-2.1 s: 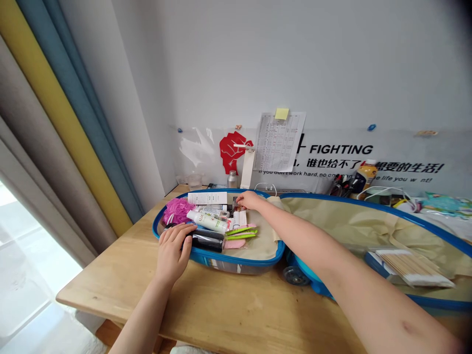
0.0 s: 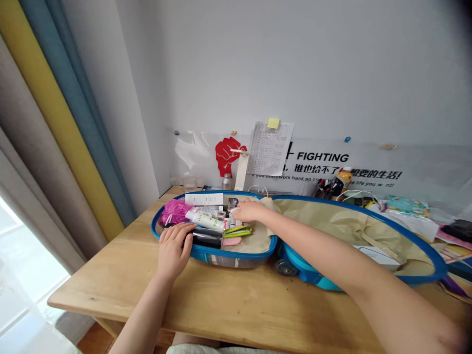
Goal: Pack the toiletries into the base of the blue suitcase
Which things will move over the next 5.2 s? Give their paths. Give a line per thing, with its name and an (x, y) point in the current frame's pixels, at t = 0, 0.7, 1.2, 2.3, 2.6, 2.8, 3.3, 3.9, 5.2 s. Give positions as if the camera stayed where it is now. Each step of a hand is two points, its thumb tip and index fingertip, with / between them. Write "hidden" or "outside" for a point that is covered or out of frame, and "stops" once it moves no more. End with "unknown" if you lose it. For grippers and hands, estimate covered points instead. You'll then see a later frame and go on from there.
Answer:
blue suitcase: (279, 239) (279, 239) (279, 239) (279, 239) (279, 239) (279, 239) (279, 239) (279, 239) (215, 233)
pack of cotton swabs: (237, 216) (191, 221) stops
small blue and white box: (378, 257) (378, 257) (369, 259) (235, 218) (231, 220) (231, 221) (232, 217) stops
left hand: (190, 233)/(196, 227) (190, 233)/(196, 227) (191, 233)/(196, 227) (190, 233)/(196, 227) (190, 233)/(196, 227) (190, 233)/(196, 227) (188, 233)/(193, 222) (251, 256)/(254, 251) (172, 251)/(178, 245)
right hand: (231, 216)/(238, 209) (247, 207)/(245, 198) (354, 249)/(357, 245) (238, 228)/(233, 213) (233, 231)/(229, 220) (232, 232)/(227, 221) (257, 213)/(250, 200) (363, 277)/(355, 273) (296, 267)/(287, 255)

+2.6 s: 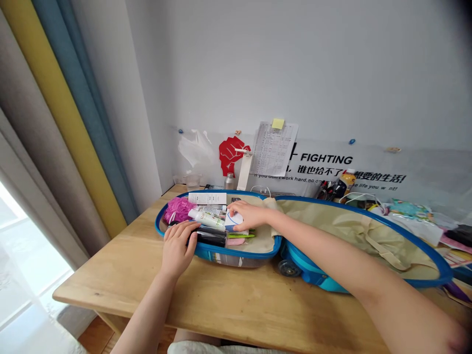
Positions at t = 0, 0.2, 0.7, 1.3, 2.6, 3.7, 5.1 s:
blue suitcase: (282, 238) (282, 238) (282, 238) (283, 239) (219, 232) stops
small blue and white box: (235, 219) (235, 220) (236, 216) (236, 216) (236, 216) (192, 199) (308, 255)
left hand: (195, 231)/(200, 225) (195, 231)/(200, 225) (193, 232)/(197, 220) (255, 255)/(257, 251) (176, 248)/(182, 242) (195, 205)/(185, 189) (306, 260)/(289, 255)
right hand: (236, 230)/(232, 219) (235, 231)/(230, 220) (262, 213)/(255, 200) (368, 280)/(358, 275) (300, 267)/(292, 256) (351, 266)/(336, 250) (351, 267)/(338, 250)

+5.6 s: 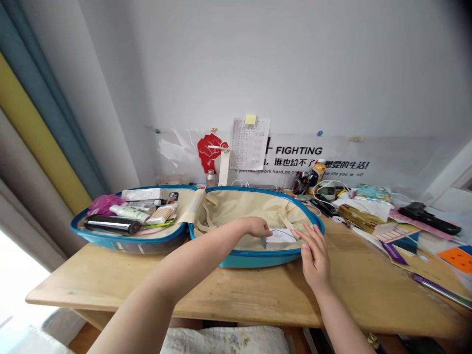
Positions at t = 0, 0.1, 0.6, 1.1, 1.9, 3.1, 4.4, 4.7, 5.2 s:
long white box: (141, 194) (141, 194) (144, 192) (143, 192) (189, 166) (246, 231) (243, 235) stops
black cylindrical bottle: (112, 225) (112, 225) (112, 225) (112, 225) (112, 225) (112, 225) (114, 224) (132, 203) (246, 222)
left hand: (272, 233)/(266, 233) (255, 213)/(253, 212) (145, 196)/(150, 188) (150, 198)/(159, 185) (187, 177)/(191, 158) (246, 239)/(252, 225) (123, 227)/(127, 218) (139, 210)/(139, 197) (250, 233)/(256, 211)

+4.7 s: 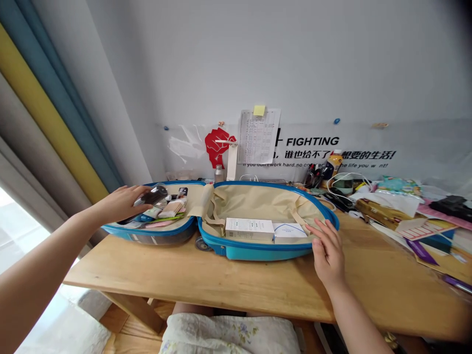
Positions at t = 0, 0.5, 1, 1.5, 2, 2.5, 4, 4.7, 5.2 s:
pack of cotton swabs: (173, 207) (173, 207) (173, 207) (173, 207) (172, 209) (173, 206) (298, 233) (290, 233) (290, 233)
black cylindrical bottle: (145, 198) (254, 216) (256, 238) (256, 237) (250, 237) stops
left hand: (152, 204)/(151, 192) (259, 227)/(265, 205) (256, 246)/(262, 231) (250, 246)/(255, 229) (188, 196)/(175, 194) (186, 209)/(171, 201) (291, 249)/(293, 221) (166, 191)/(173, 187) (159, 209)/(162, 204)

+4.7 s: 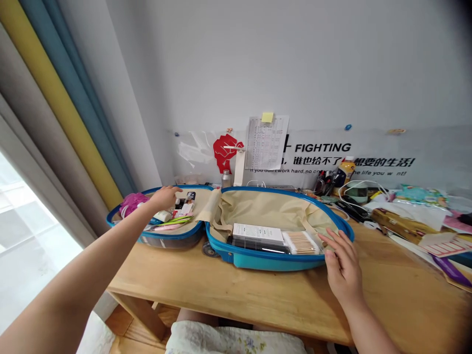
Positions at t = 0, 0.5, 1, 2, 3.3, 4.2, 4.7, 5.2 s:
slim clear bottle: (164, 203) (163, 202) (167, 203) (248, 217) stops
white tube with green print: (162, 215) (162, 215) (162, 215) (162, 215) (157, 213) (247, 200) (248, 211) (247, 214)
left hand: (175, 195)/(182, 191) (168, 212)/(170, 207) (170, 209)/(176, 203) (252, 226)/(251, 214) (156, 216)/(167, 208) (243, 206)/(247, 197) (246, 216)/(249, 209) (246, 215)/(251, 211)

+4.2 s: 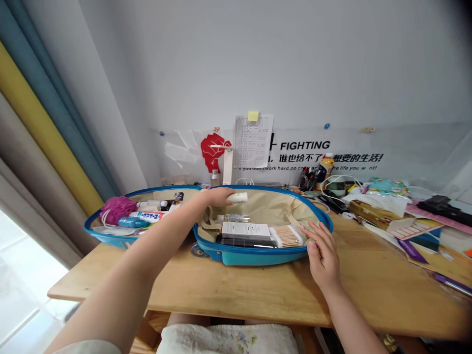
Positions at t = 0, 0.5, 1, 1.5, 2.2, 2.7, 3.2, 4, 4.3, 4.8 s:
white tube with green print: (232, 198) (236, 209) (235, 212) (232, 210) stops
toothpaste tube: (150, 215) (150, 215) (150, 215) (150, 215) (151, 215) (150, 214) (148, 206) (279, 194) (274, 205) (268, 209)
left hand: (232, 204)/(236, 195) (235, 214)/(238, 207) (236, 213)/(240, 209) (217, 183)/(222, 180) (149, 221)/(159, 211) (149, 221)/(155, 210) (155, 207)/(154, 205) (276, 202)/(276, 198) (270, 211)/(271, 205) (262, 213)/(259, 205)

